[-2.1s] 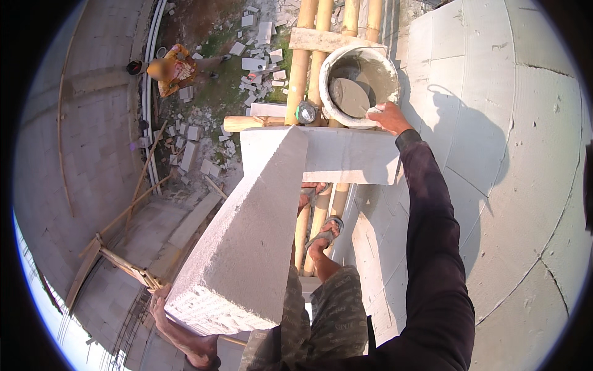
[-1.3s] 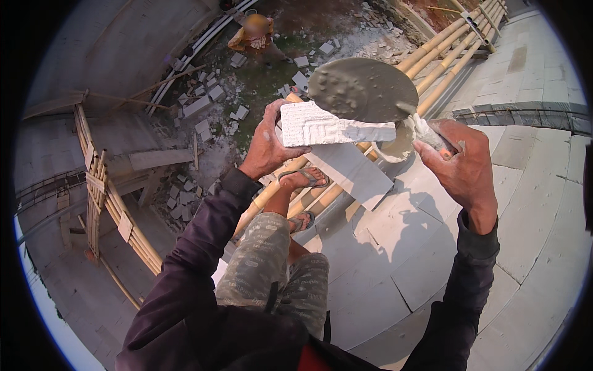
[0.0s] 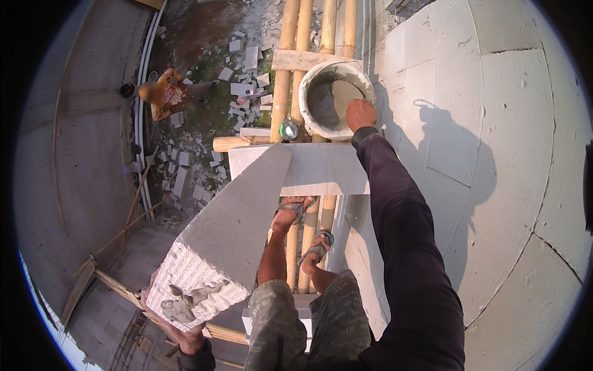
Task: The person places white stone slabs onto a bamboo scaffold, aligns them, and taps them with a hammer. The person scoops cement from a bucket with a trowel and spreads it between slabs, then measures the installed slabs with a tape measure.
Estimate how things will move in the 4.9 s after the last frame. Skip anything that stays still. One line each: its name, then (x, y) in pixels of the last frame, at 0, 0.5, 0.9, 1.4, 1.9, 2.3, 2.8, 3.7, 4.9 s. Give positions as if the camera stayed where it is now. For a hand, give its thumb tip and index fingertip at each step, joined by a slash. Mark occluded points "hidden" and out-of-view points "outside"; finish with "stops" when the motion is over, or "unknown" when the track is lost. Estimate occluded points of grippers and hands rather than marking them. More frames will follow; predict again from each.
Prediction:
white concrete block: (222, 246) (232, 244) (219, 247) (209, 255) (208, 247) (212, 239) (219, 234) (212, 243) (224, 247)
round-bladed trowel: (347, 98) (334, 112) (355, 93) (190, 294) (169, 339) (226, 358) (198, 355) (213, 352) (347, 121)
left hand: (207, 318)/(147, 283) (194, 323)/(152, 292) (210, 316)/(158, 273) (222, 290)/(165, 254) (224, 278)/(167, 246) (228, 268)/(175, 240) (229, 266)/(178, 232) (230, 272)/(176, 237) (223, 293)/(175, 249)
right hand: (354, 107)/(356, 108) (352, 123)/(358, 119) (374, 129)/(384, 122) (353, 284)/(350, 283) (269, 337)/(241, 339) (347, 363)/(381, 349) (274, 351)/(297, 348) (311, 354)/(343, 343) (356, 133)/(357, 137)

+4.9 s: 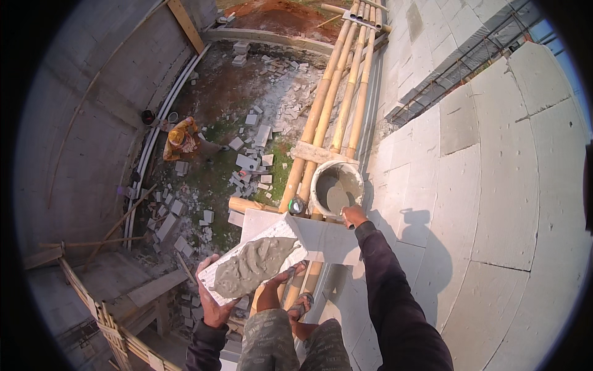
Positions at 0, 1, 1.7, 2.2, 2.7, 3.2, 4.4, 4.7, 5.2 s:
white concrete block: (255, 262) (426, 299) hidden hidden hidden hidden outside stops
left hand: (247, 294)/(210, 258) outside/(414, 313) unknown
right hand: (344, 210)/(344, 213) (413, 298)/(394, 286) unknown

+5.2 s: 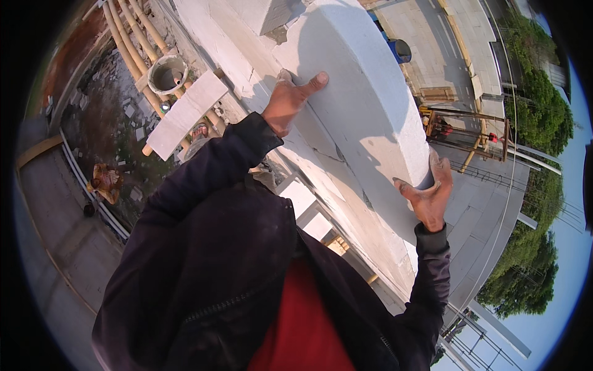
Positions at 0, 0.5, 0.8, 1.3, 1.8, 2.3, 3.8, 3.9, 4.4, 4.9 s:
white concrete block: (361, 107) (354, 93) (354, 94) (353, 91) (356, 97) (353, 93) (339, 116) (344, 119) (363, 129) (354, 120)
left hand: (327, 77)/(311, 80) (321, 66)/(310, 66) (323, 65)/(311, 64) (319, 61)/(310, 64) (324, 65)/(307, 72) (308, 61)/(303, 70) unknown
right hand: (399, 185)/(425, 153) (401, 180)/(428, 148) (400, 180)/(427, 147) (397, 179)/(426, 144) (400, 183)/(424, 153) (391, 179)/(420, 150) (360, 208)/(372, 199) (359, 206)/(371, 200) (364, 216)/(374, 210) (367, 218)/(374, 213)

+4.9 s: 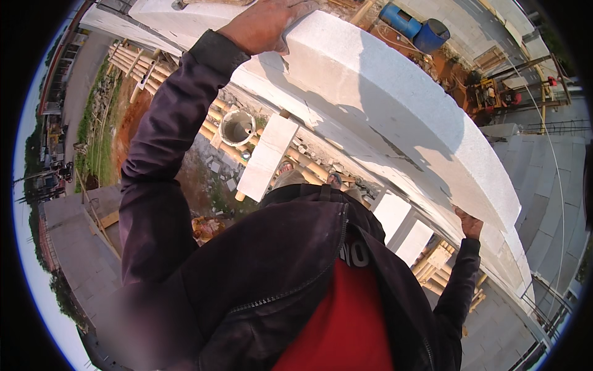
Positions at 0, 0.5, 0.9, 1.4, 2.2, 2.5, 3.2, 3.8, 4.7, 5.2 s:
white concrete block: (403, 113) (408, 112) (401, 108) (395, 99) (395, 99) (402, 102) (399, 102) (413, 119) (437, 147) (446, 149)
wooden-handled hatchet hammer: (199, 3) (199, 3) (199, 3) outside (372, 84) (425, 92) (364, 49) (411, 217) (385, 196) (405, 199)
left hand: (289, 29)/outside (300, 41)/(320, 6) (282, 43)/(292, 3) (229, 10)/outside (343, 234)/(352, 231) (319, 34)/(331, 18) (326, 35)/(334, 14) (385, 106)/(440, 85) (388, 124)/(451, 104) (418, 146)/(474, 134)
right hand: (458, 210)/(464, 203) (456, 210)/(463, 203) (495, 224)/(500, 224) (530, 224)/(533, 224) (390, 155)/(400, 127) (431, 149)/(459, 131) (379, 107)/(402, 72) (399, 230)/(412, 222) (392, 211)/(402, 196) (410, 217)/(419, 205)

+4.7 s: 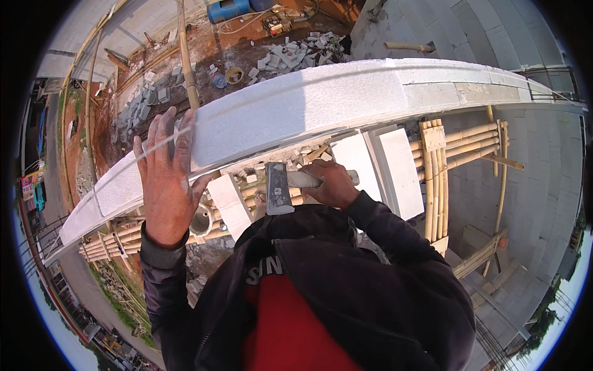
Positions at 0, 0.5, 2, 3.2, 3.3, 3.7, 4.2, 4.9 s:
white concrete block: (264, 116) (273, 108) (212, 129) (204, 128) (230, 124) (241, 120) (243, 123) (252, 123)
wooden-handled hatchet hammer: (291, 184) (311, 166) (350, 169) (130, 187) (297, 200) (459, 129) (443, 107) (418, 135)
left hand: (194, 173)/(190, 111) (225, 158)/(235, 94) (139, 176)/(154, 182) (139, 174)/(149, 170) (136, 173)/(145, 163) (138, 171)/(149, 158) (137, 175)/(146, 164) (182, 166)/(200, 153)
right hand: (308, 188)/(302, 169) (330, 175)/(327, 157) (374, 176)/(362, 165) (225, 158)/(225, 127) (348, 207)/(335, 168) (460, 127)/(453, 124) (445, 109)/(437, 109) (416, 137)/(411, 132)

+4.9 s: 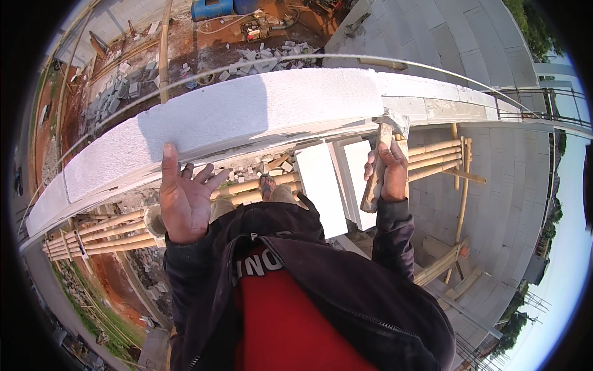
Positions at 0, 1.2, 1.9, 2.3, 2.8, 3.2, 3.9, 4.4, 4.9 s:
white concrete block: (227, 121) (242, 119) (236, 123) (239, 124) (201, 130) (173, 135) (153, 147) (145, 143) (145, 143)
wooden-handled hatchet hammer: (387, 141) (365, 162) (317, 165) (319, 170) (316, 176) (342, 178) (329, 79) (180, 201) (134, 211)
left hand: (158, 154)/(173, 146) (170, 152)/(179, 135) (166, 156)/(180, 137) (168, 157)/(183, 139) (184, 146)/(203, 133) (133, 158)/(142, 156) (129, 153)/(139, 170) (103, 200)/(103, 209) (110, 190)/(92, 201)
right hand: (384, 143)/(380, 139) (353, 172)/(358, 162) (334, 160)/(333, 153) (334, 160)/(329, 151) (324, 169)/(324, 163) (354, 172)/(344, 149) (342, 111)/(344, 88) (203, 205)/(188, 183) (153, 211)/(140, 192)

